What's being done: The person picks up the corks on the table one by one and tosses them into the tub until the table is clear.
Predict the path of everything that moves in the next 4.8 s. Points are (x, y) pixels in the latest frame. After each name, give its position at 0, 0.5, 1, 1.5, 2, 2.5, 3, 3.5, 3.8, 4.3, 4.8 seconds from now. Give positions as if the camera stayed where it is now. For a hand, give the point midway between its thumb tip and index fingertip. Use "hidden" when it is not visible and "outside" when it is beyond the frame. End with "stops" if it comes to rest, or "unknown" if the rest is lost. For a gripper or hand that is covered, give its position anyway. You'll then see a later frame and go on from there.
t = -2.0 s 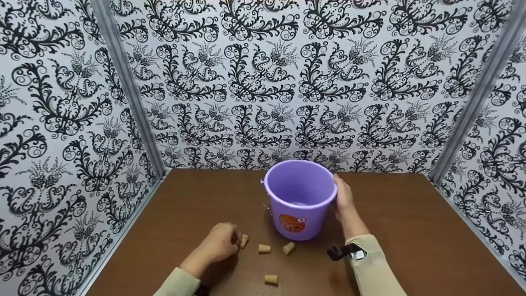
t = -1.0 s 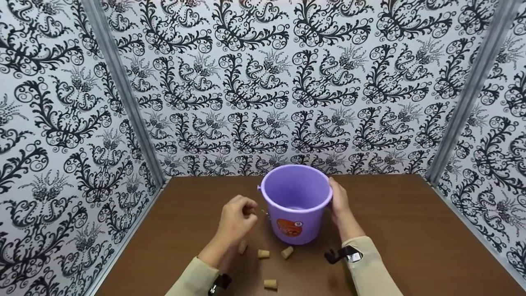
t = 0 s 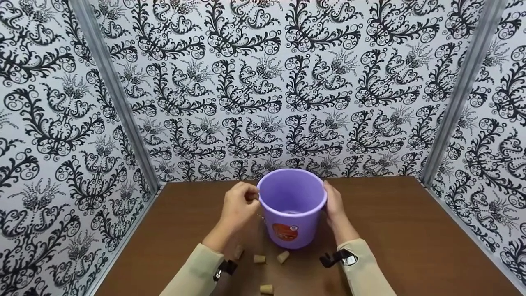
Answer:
tan cork: (253, 197) (259, 190) (264, 189) (264, 192) (266, 195) (268, 194) (278, 185) (282, 181) (286, 179) hidden hidden
left hand: (258, 199) (264, 193) (269, 193) (269, 195) (271, 198) (274, 197) (283, 191) (287, 188) (290, 187) (290, 189) (287, 200)

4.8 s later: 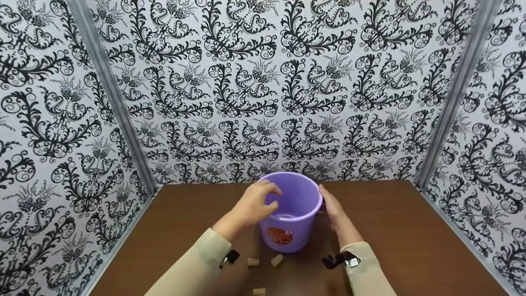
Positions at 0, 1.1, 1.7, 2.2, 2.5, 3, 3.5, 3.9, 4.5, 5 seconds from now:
left hand: (281, 203) (258, 208) (256, 209) (255, 209) (256, 215) (257, 222) (265, 239) (261, 249) (261, 264) (262, 266)

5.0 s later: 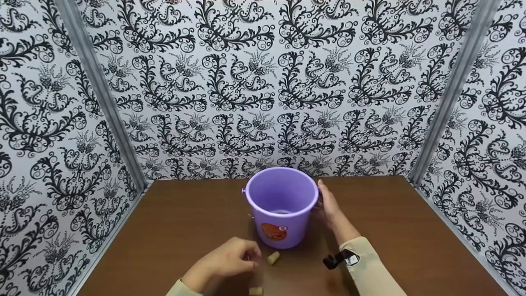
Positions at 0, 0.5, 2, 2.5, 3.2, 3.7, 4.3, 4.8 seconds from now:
tan cork: (256, 291) (256, 291) hidden hidden hidden hidden (260, 259) (257, 236)
left hand: (258, 265) (261, 271) outside outside outside (261, 295) (262, 263) (259, 240)

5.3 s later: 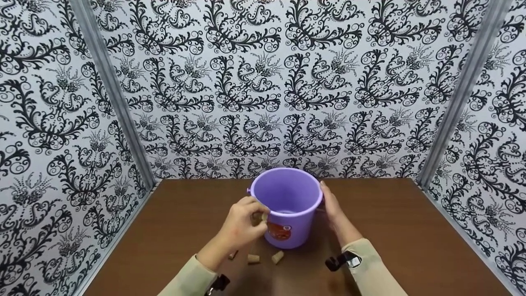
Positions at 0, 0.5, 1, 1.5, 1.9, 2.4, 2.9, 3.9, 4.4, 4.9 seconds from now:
tan cork: (264, 217) (267, 204) (273, 202) (274, 191) (275, 183) (274, 178) (283, 177) hidden hidden hidden
left hand: (266, 220) (271, 207) (278, 205) (280, 195) (279, 188) (280, 183) (287, 184) (292, 187) (289, 193) (277, 197)

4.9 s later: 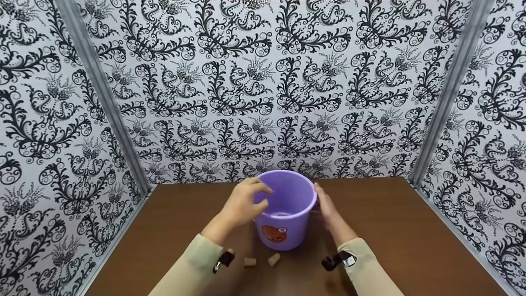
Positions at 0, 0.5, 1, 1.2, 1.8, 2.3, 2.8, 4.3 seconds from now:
left hand: (271, 200) (253, 205) (240, 221) (237, 225) (231, 237) (232, 244) (232, 249) (235, 255)

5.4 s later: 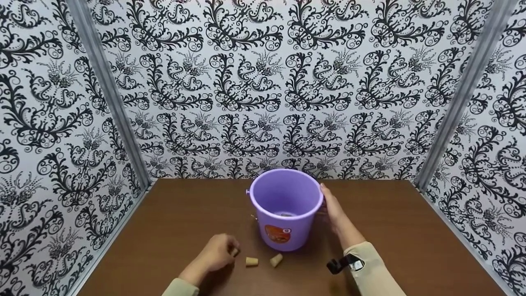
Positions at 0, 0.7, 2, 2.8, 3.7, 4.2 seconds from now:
tan cork: (234, 252) (235, 252) (236, 250) (243, 252) (248, 240) (252, 235)
left hand: (236, 258) (237, 256) (239, 253) (245, 256) (252, 242) (256, 239)

